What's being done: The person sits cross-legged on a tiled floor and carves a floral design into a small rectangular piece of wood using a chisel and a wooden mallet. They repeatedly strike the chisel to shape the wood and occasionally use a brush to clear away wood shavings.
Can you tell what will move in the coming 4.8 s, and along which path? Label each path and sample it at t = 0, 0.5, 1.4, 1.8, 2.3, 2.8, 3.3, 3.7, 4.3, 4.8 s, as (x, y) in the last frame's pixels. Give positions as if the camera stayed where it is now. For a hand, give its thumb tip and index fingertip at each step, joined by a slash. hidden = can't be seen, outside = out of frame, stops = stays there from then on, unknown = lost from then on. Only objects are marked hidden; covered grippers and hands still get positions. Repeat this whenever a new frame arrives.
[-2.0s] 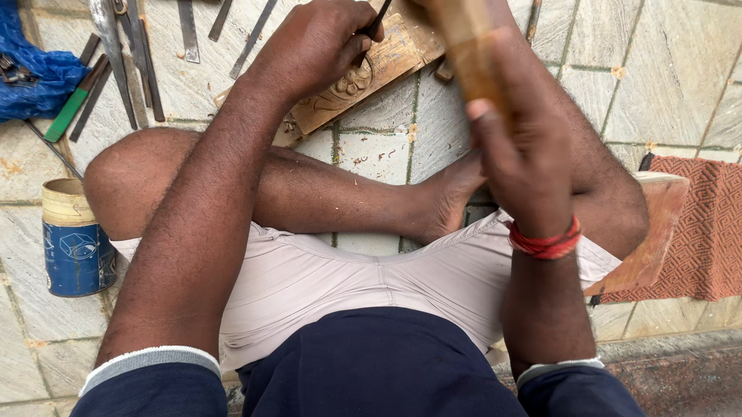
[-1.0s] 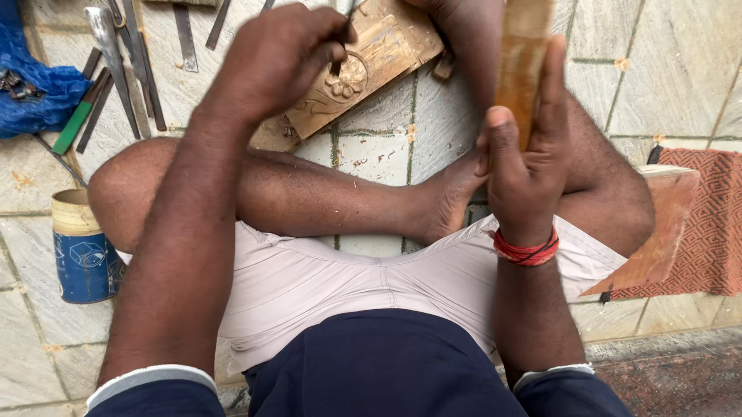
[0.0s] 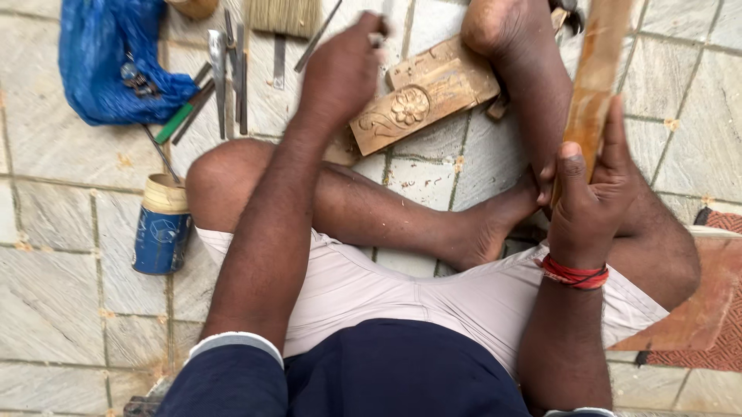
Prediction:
flat wooden mallet stick: (594, 81) (568, 72) (579, 56) (568, 78) (551, 98) (540, 96) (614, 79) (552, 74) (547, 78) (566, 83)
thin dark steel chisel: (381, 29) (345, 49) (377, 69) stops
flat dark steel chisel: (233, 72) (233, 72) (243, 45) (403, 29) (431, 49) (432, 67) stops
left hand: (372, 59)/(377, 40) (342, 72)/(340, 72) (259, 74)/(246, 75) (403, 81)/(396, 64) (430, 69)/(432, 47) (432, 81)/(430, 64) (434, 83)/(434, 64) (432, 85)/(435, 67) (429, 88)/(432, 67) (429, 87)/(429, 72)
right hand: (561, 148)/(607, 105) (543, 154)/(581, 112) (547, 155)/(584, 114) (542, 157)/(584, 113) (531, 157)/(574, 112) (534, 138)/(578, 85) (560, 82)/(561, 57) (544, 81)/(540, 58) (526, 100)/(536, 58) (534, 79)/(536, 58)

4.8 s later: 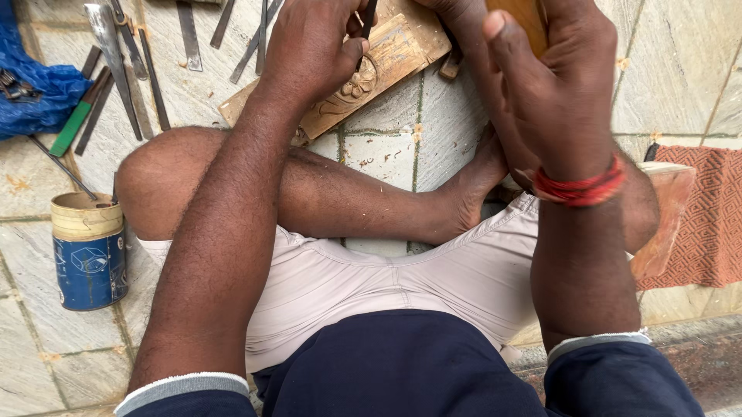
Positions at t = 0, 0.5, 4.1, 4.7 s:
flat wooden mallet stick: (522, 21) (536, 29) hidden (478, 35)
flat dark steel chisel: (369, 21) (350, 20) (335, 17) (286, 34)
left hand: (365, 42)/(361, 24) (358, 38)/(350, 16) (348, 35)/(334, 23) (314, 42)/(291, 38)
right hand: (483, 19)/outside (511, 45)/outside (432, 13)/(435, 15) (446, 39)/(443, 14)

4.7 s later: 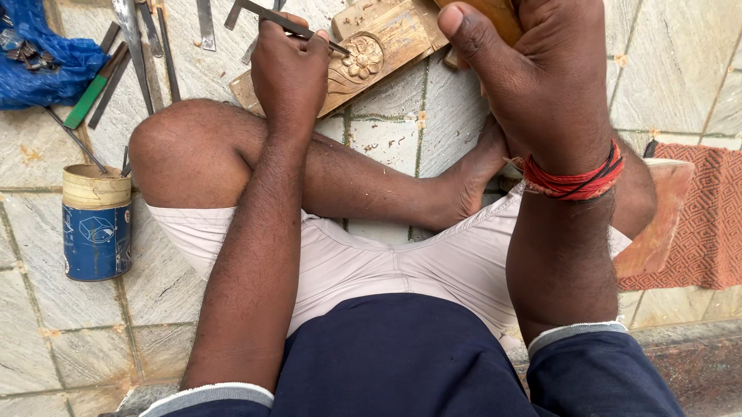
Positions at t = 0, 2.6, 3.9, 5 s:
flat wooden mallet stick: (487, 16) hidden (267, 94) (250, 58)
flat dark steel chisel: (292, 27) (308, 43) hidden (298, 73)
left hand: (319, 35)/(297, 31) (332, 38)/(316, 37) (327, 72)/(316, 72) (328, 66)/(325, 67)

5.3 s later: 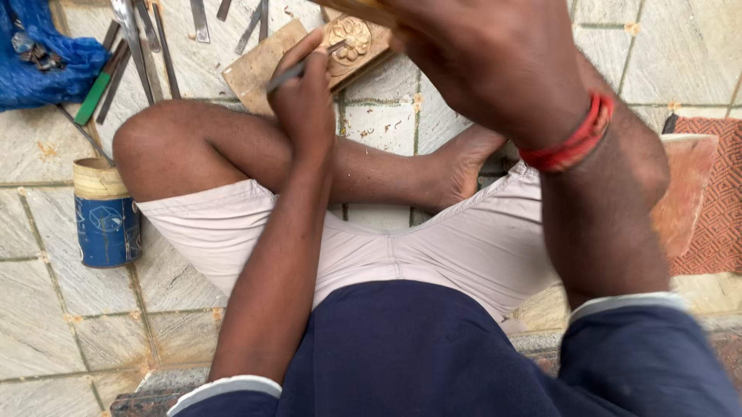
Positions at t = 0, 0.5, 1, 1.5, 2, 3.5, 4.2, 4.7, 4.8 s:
flat wooden mallet stick: (365, 10) (202, 165) (191, 175) (283, 111) (291, 117) (569, 26) (527, 145) (507, 89) (545, 146)
flat dark steel chisel: (301, 67) (311, 91) (322, 96) (331, 90) (327, 91) (397, 100) (406, 94) (407, 90) (408, 88)
left hand: (321, 62)/(321, 45) (322, 77)/(324, 60) (332, 77)/(342, 66) (340, 73)/(343, 54) (337, 79)/(341, 61) (394, 92)/(402, 67) (396, 90)/(406, 65) (399, 85)/(403, 63) (398, 83)/(402, 65)
right hand: (404, 43)/(386, 1) (353, 234)/(332, 204) (350, 224)/(321, 215) (380, 174)/(348, 154) (392, 165)/(367, 147) (470, 165)/(491, 144) (437, 180)/(441, 177) (431, 161)/(426, 170) (434, 163)/(431, 166)

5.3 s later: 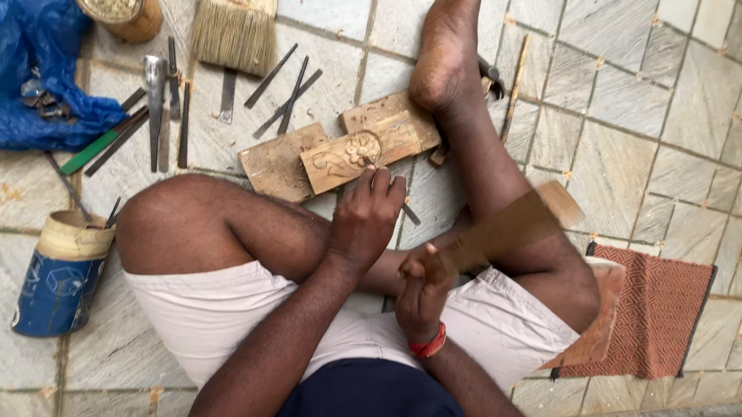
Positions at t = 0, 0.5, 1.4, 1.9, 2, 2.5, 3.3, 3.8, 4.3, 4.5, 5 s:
flat wooden mallet stick: (504, 232) (528, 201) (511, 184) (492, 173) (536, 193) (483, 175) (536, 202) (480, 173) (537, 179) (541, 174) (506, 155)
flat dark steel chisel: (395, 196) (409, 174) (416, 174) (415, 175) (417, 174) (416, 177) (415, 174) (409, 170) (412, 163) (412, 162) (409, 156)
left hand: (387, 194)/(389, 182) (429, 187)/(449, 161) (446, 171)/(434, 179) (443, 169)/(433, 179) (443, 170)/(432, 181) (442, 174)/(433, 183) (439, 174)/(431, 185) (438, 163)/(431, 177) (436, 152)/(428, 167) (436, 148)/(428, 164) (433, 141)/(425, 158)
right hand: (411, 263)/(415, 257) (451, 250)/(459, 232) (457, 243)/(459, 222) (454, 242)/(448, 234) (471, 247)/(467, 231) (451, 245)/(441, 232) (476, 251)/(468, 233) (455, 242)/(444, 228) (482, 240)/(473, 222) (484, 235)/(475, 214) (474, 227)/(458, 214)

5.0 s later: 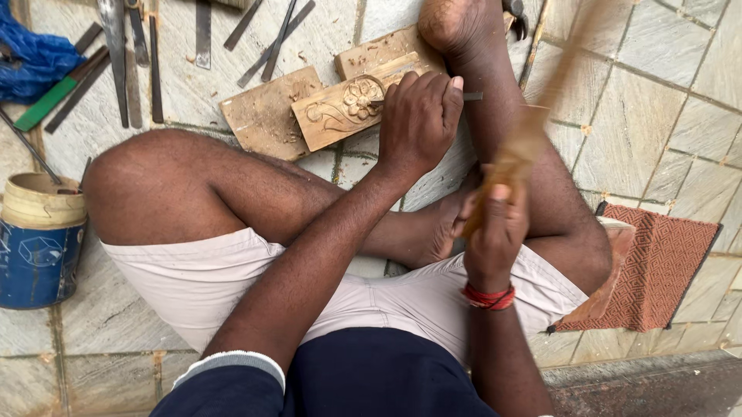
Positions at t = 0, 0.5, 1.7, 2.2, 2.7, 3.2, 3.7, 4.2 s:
flat wooden mallet stick: (545, 104) (576, 118) (537, 111) (527, 85) (536, 90) (577, 81) (558, 104) (555, 105)
flat dark steel chisel: (427, 100) (438, 101) (423, 70) (421, 69) (419, 68) (416, 67) (442, 89) (424, 63)
left hand: (458, 82)/(445, 103) (475, 95)/(458, 104) (455, 50)/(442, 47) (445, 46)/(438, 51) (441, 45)/(438, 58) (439, 45)/(434, 59) (481, 85)/(457, 83) (453, 44)/(441, 49)
right hand: (496, 188)/(478, 172) (526, 181)/(508, 162) (505, 174)/(539, 140) (528, 142)/(550, 103) (522, 137)/(555, 95) (516, 139)/(553, 93) (531, 157)/(573, 126) (529, 155)/(575, 124)

